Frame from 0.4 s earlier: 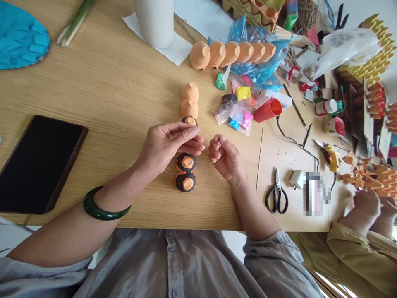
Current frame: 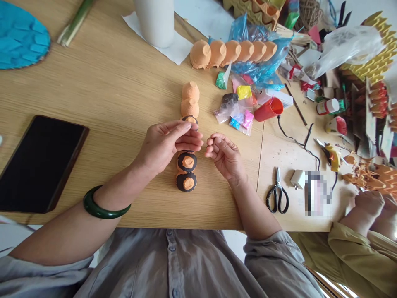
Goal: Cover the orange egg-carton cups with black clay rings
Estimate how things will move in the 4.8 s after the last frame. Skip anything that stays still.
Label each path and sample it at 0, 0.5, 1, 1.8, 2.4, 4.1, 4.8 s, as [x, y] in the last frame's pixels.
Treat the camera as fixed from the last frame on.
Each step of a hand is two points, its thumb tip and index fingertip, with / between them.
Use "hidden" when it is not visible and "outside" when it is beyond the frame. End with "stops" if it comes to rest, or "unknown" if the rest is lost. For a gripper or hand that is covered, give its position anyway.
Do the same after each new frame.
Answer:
orange egg-carton strip with black clay rings: [189, 137] [189, 137] [189, 137] [196, 135] [189, 122] [213, 123] [202, 109]
left hand: [195, 122]/[196, 130] [180, 117]/[180, 117] [177, 128]/[180, 129] [198, 132]/[194, 136] [183, 114]/[187, 116] [218, 163]/[209, 157] [216, 154]/[206, 149]
right hand: [212, 133]/[213, 139] [209, 134]/[208, 136] [210, 136]/[209, 139] [216, 134]/[213, 138] [215, 139]/[211, 138] [215, 132]/[213, 137] [225, 132]/[225, 131]

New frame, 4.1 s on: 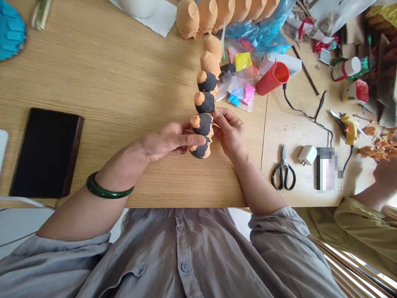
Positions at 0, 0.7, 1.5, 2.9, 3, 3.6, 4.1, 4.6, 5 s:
orange egg-carton strip with black clay rings: [205, 95] [192, 81] [179, 80] [165, 79] [163, 79] [172, 81] [175, 84] stops
left hand: [214, 138]/[207, 136] [213, 130]/[203, 129] [215, 124]/[206, 119] [211, 122]/[202, 122] [210, 120]/[199, 121] [213, 128]/[206, 124] [211, 122]/[207, 122] [211, 124]/[205, 120] [212, 124]/[204, 126]
right hand: [210, 107]/[210, 115] [221, 105]/[222, 106] [225, 104]/[225, 109] [217, 131]/[211, 126] [217, 132]/[209, 126] [215, 123]/[213, 140] [212, 129]/[211, 139] [212, 131]/[210, 135] [209, 132]/[210, 140]

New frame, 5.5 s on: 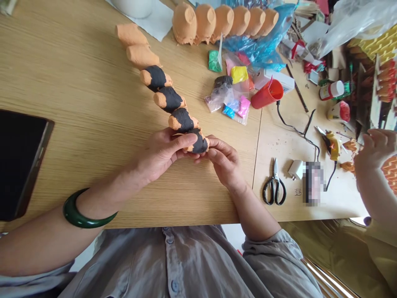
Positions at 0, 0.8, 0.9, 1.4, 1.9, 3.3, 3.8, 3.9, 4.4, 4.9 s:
orange egg-carton strip with black clay rings: [164, 89] [157, 80] [157, 81] [161, 85] [165, 79] [169, 82] [162, 85] [164, 88] [161, 87] [158, 79]
left hand: [203, 136]/[198, 131] [207, 150]/[195, 137] [208, 155]/[194, 140] [208, 142]/[198, 140] [208, 151]/[198, 134] [208, 151]/[199, 137] [205, 142]/[196, 135] [205, 142]/[195, 135] [205, 143]/[196, 138] [205, 149]/[194, 137]
right hand: [206, 151]/[200, 148] [205, 147]/[205, 156] [205, 147]/[207, 159] [211, 141]/[201, 151] [206, 142]/[201, 156] [210, 139]/[202, 159] [203, 150]/[199, 150] [201, 152]/[198, 151] [202, 148]/[198, 152] [203, 148]/[202, 155]

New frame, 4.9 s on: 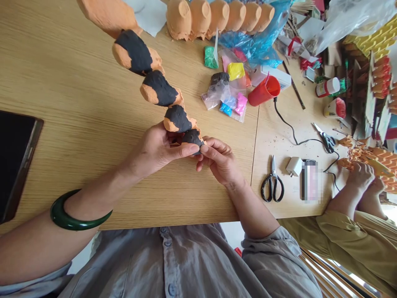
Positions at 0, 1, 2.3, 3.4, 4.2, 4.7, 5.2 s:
orange egg-carton strip with black clay rings: [152, 74] [158, 76] [153, 85] [155, 86] [158, 75] [165, 80] [160, 85]
left hand: [203, 147]/[191, 135] [203, 147]/[194, 134] [199, 133]/[192, 126] [200, 136]/[193, 128] [203, 149]/[195, 131] [207, 156]/[196, 138] [199, 131]/[191, 128]
right hand: [200, 146]/[200, 153] [210, 138]/[199, 150] [203, 146]/[194, 147] [202, 144]/[197, 154] [205, 142]/[200, 149] [202, 141]/[203, 153] [202, 141]/[196, 142]

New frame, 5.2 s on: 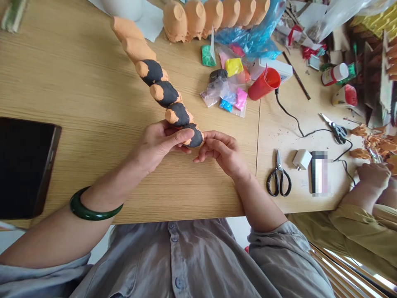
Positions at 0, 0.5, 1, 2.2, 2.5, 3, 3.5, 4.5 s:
orange egg-carton strip with black clay rings: [159, 84] [164, 90] [163, 89] [168, 92] [167, 90] [171, 91] [161, 85] [179, 96]
small piece of black clay: hidden hidden [176, 129] [209, 133] [201, 135] [203, 137] [202, 139] hidden
left hand: [198, 126]/[192, 125] [184, 114]/[176, 140] [149, 82]/[190, 104] [184, 124]/[171, 104] [180, 120]/[159, 99] [184, 119]/[177, 110] [187, 124]/[175, 106] [178, 123]/[181, 105]
right hand: [203, 136]/[197, 139] [202, 137]/[201, 131] [216, 133]/[206, 130] [210, 128]/[208, 131] [205, 131]/[204, 135] [207, 133]/[204, 138] [203, 134]/[202, 137] [201, 133]/[202, 135]

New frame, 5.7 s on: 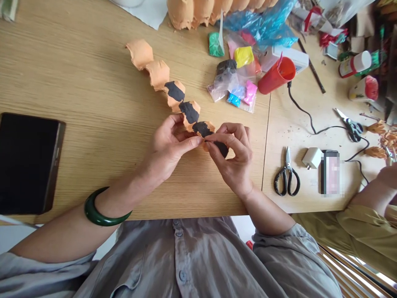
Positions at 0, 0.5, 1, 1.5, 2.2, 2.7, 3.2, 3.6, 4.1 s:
orange egg-carton strip with black clay rings: [183, 103] [186, 103] [186, 103] [189, 99] [193, 96] [193, 99] [197, 98] [197, 99] [195, 95]
left hand: [207, 138]/[194, 118] [204, 141]/[197, 120] [207, 141]/[198, 121] [206, 135]/[197, 117] [210, 141]/[203, 122] [210, 141]/[200, 118] [210, 140]/[204, 119] [207, 148]/[201, 122] [207, 145]/[196, 103]
right hand: [207, 139]/[202, 140] [205, 140]/[203, 140] [203, 140]/[207, 141] [219, 121]/[207, 129] [214, 126]/[203, 125] [210, 129]/[200, 128] [212, 128]/[203, 126] [207, 134]/[201, 127] [209, 132]/[200, 127]

